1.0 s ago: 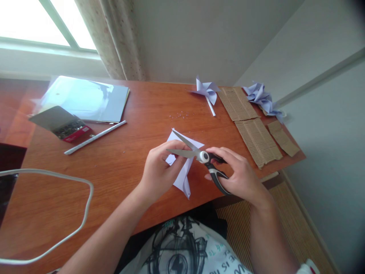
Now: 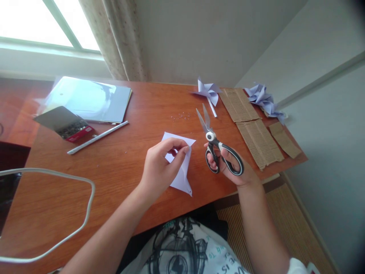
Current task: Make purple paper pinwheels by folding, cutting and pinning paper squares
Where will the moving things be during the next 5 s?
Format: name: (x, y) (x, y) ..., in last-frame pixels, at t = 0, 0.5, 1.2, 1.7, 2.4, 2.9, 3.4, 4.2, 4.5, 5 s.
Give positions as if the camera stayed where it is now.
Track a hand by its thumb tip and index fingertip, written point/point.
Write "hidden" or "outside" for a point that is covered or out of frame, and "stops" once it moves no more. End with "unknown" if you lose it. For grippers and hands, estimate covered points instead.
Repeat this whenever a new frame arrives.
black and white scissors: (213, 141) (215, 138) (230, 142) (213, 136) (202, 135) stops
purple paper square with diagonal cuts: (179, 161) (179, 162) (180, 162) (179, 163) (176, 158) (182, 181) (174, 179) (177, 167) (185, 160) (185, 159)
left hand: (186, 149)/(187, 152) (187, 149)/(187, 152) (187, 150)/(188, 153) (187, 150)/(188, 153) (187, 150)/(188, 151) (188, 153)/(190, 152) (190, 153)/(189, 155) (178, 143)/(179, 144) (157, 130)/(152, 124) (175, 138)/(171, 139)
right hand: (221, 149)/(208, 149) (221, 145)/(209, 144) (234, 152)/(234, 141) (216, 148)/(217, 138) (192, 159)/(188, 153) (195, 154)/(192, 155) (192, 158)/(189, 158) (203, 154)/(203, 154) (214, 152)/(215, 151) (215, 153)/(216, 152)

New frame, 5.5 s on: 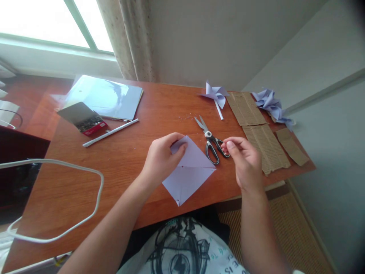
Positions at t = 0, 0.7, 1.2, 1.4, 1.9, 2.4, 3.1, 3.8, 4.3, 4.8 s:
purple paper square with diagonal cuts: (185, 167) (185, 166) (182, 162) (180, 163) (183, 167) (184, 166) (182, 165) (178, 158) (176, 156) (177, 155)
left hand: (186, 146)/(187, 145) (188, 144)/(190, 143) (192, 148)/(196, 150) (193, 149)/(197, 151) (196, 149)/(197, 155) (197, 149)/(197, 154) (196, 153)/(198, 156) (196, 151)/(199, 153) (196, 150)/(199, 154) (196, 149)/(196, 152)
right hand: (227, 143)/(224, 143) (200, 145)/(200, 146) (199, 146)/(199, 146) (201, 145)/(199, 144) (201, 151)/(197, 151) (205, 149)/(201, 149) (204, 146)/(201, 150) (201, 150)/(197, 152) (201, 150)/(196, 152) (202, 151)/(194, 150)

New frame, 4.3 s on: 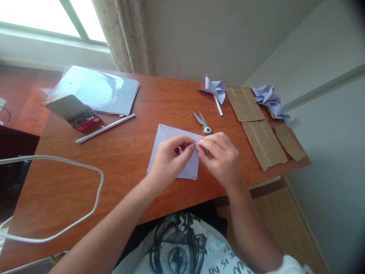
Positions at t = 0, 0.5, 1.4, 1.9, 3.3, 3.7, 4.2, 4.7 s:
purple paper square with diagonal cuts: (175, 152) (175, 152) (177, 151) (181, 155) (179, 153) (177, 150) (179, 151) (182, 163)

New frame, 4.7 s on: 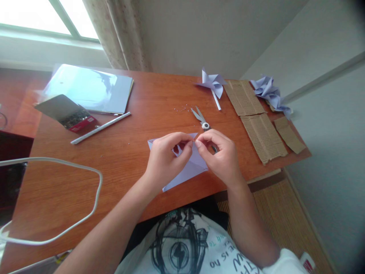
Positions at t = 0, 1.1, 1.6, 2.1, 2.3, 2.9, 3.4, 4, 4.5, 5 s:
purple paper square with diagonal cuts: (179, 161) (180, 159) (181, 162) (182, 162) (183, 163) (188, 162) (186, 161) (187, 163) (189, 166) (188, 167)
right hand: (198, 142)/(196, 147) (194, 142)/(193, 145) (196, 141)/(192, 142) (197, 141)/(193, 143) (195, 143)/(191, 143) (197, 143)/(192, 141) (195, 145)/(187, 138) (199, 141)/(193, 141) (199, 142)/(200, 144) (199, 141)/(199, 146)

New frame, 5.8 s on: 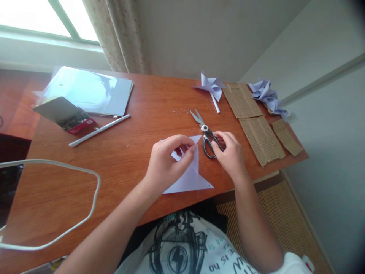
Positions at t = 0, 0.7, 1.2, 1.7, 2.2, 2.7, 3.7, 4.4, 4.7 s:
black and white scissors: (206, 132) (223, 130) (210, 149) (210, 152) (211, 153) (210, 152) (203, 109) (222, 134) (225, 134)
left hand: (191, 150)/(195, 151) (192, 144)/(192, 147) (192, 149)/(195, 147) (191, 149)/(194, 149) (192, 150)/(197, 151) (190, 150)/(197, 150) (185, 143)/(187, 146) stops
right hand: (214, 142)/(212, 135) (231, 153)/(223, 133) (210, 169)/(211, 141) (215, 167)/(212, 141) (218, 167)/(215, 141) (218, 165)/(213, 143) (207, 118)/(200, 123) (221, 144)/(226, 136) (227, 144)/(229, 136)

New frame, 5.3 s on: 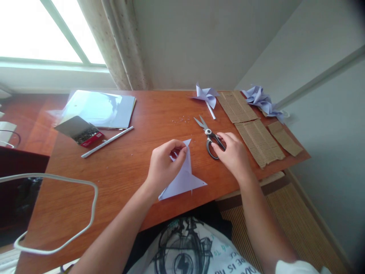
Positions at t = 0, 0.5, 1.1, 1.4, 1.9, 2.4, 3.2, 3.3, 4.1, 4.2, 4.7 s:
purple paper square with diagonal cuts: (180, 172) (176, 170) (180, 173) (179, 174) (181, 172) (188, 166) (179, 143) (182, 146) (183, 149) stops
left hand: (185, 150)/(186, 152) (184, 149)/(185, 150) (186, 153)/(189, 152) (189, 153)/(189, 154) (190, 152)/(190, 153) (173, 136)/(176, 142) (155, 129)/(155, 131) (153, 130)/(152, 127) (103, 140)/(101, 140) (106, 140)/(104, 143) (100, 137)/(95, 139)
right hand: (213, 144)/(213, 136) (191, 157)/(184, 149) (193, 154)/(190, 154) (192, 157)/(189, 156) (192, 156)/(192, 158) (204, 147)/(205, 147) (190, 122)/(191, 125) (191, 123)/(192, 126) (189, 127)/(189, 130) stops

